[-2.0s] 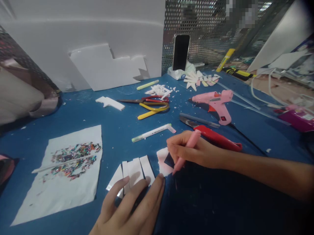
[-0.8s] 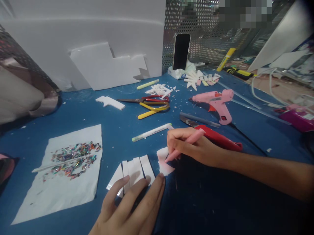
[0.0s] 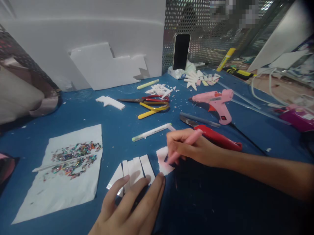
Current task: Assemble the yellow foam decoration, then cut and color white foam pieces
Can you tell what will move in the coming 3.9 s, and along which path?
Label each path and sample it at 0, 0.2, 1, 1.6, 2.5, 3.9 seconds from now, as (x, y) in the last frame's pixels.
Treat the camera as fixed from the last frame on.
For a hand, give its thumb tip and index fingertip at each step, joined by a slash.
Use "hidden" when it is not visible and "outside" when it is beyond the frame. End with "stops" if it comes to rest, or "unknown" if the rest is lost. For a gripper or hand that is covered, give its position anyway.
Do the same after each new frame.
left hand: (155, 206)/(164, 186) (153, 203)/(164, 186) (168, 222)/(164, 186) (167, 219)/(163, 185) (170, 225)/(164, 185) (170, 225)/(163, 186)

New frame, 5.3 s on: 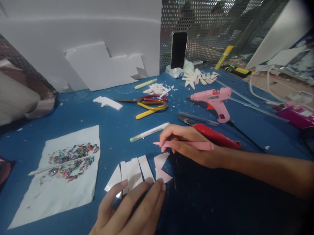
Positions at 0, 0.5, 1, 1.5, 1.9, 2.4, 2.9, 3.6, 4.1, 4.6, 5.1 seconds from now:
right hand: (167, 145)/(161, 147) (168, 139)/(177, 153) (165, 140)/(180, 153) (166, 142)/(181, 157) (166, 140)/(179, 153) (165, 144)/(179, 159) (165, 145)/(180, 157) (164, 142)/(177, 155) (165, 150)/(180, 161) (163, 146)/(177, 157) (164, 146)/(175, 155)

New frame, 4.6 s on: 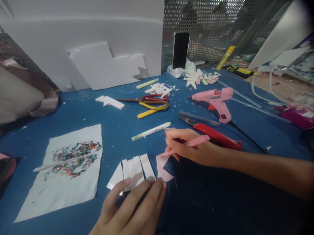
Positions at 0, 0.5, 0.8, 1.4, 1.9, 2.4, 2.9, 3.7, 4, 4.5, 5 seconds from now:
pink marker pen: (186, 146) (186, 146) (187, 151) (186, 146) (186, 148) (186, 147) (189, 148) (189, 143) (190, 145) (190, 144) (192, 141)
left hand: (153, 204)/(164, 190) (153, 204)/(165, 189) (153, 201)/(165, 189) (155, 207)/(164, 188) (156, 208)/(164, 189) (153, 206)/(165, 190) (154, 204)/(165, 189) (156, 208)/(166, 189) (156, 211)/(165, 190) (165, 220)/(164, 190) (166, 218)/(165, 190)
right hand: (165, 145)/(179, 155) (165, 144)/(177, 154) (166, 150)/(180, 158) (165, 149)/(176, 156) (164, 148)/(177, 156) (164, 147)/(178, 155) (165, 144)/(179, 157) (167, 140)/(179, 157) (167, 140)/(179, 156) (168, 138)/(179, 157) (170, 135)/(178, 156)

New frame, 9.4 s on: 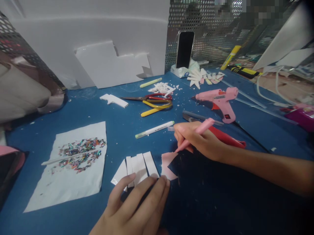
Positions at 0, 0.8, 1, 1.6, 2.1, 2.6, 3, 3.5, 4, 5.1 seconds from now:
pink marker pen: (194, 135) (195, 135) (195, 136) (195, 135) (194, 138) (193, 139) (193, 143) (192, 143) (192, 144) (191, 147)
left hand: (168, 216)/(167, 187) (170, 218)/(168, 188) (170, 216)/(168, 187) (169, 216)/(169, 189) (169, 216)/(168, 188) (170, 217)/(169, 187) (169, 219)/(167, 188) (169, 218)/(167, 189) (169, 210)/(175, 182) (169, 214)/(168, 187)
right hand: (176, 127)/(184, 150) (177, 126)/(184, 150) (177, 126)/(185, 150) (178, 126)/(184, 151) (175, 131)/(181, 154) (174, 135)/(182, 154) (172, 139)/(182, 156) (169, 142)/(182, 155) (170, 145)/(181, 154) (169, 156)/(179, 158)

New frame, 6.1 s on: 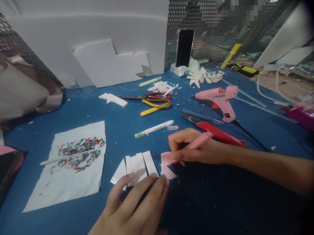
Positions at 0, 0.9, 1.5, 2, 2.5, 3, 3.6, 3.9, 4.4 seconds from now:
pink marker pen: (191, 147) (190, 149) (195, 152) (193, 133) (196, 133) (192, 138) (191, 134) stops
right hand: (169, 159)/(178, 160) (169, 165)/(175, 162) (172, 170)/(180, 167) (174, 136)/(169, 133) (181, 124)/(177, 140) (173, 132)/(182, 148) (173, 129)/(178, 147) (173, 127)/(179, 145) (174, 126)/(180, 145)

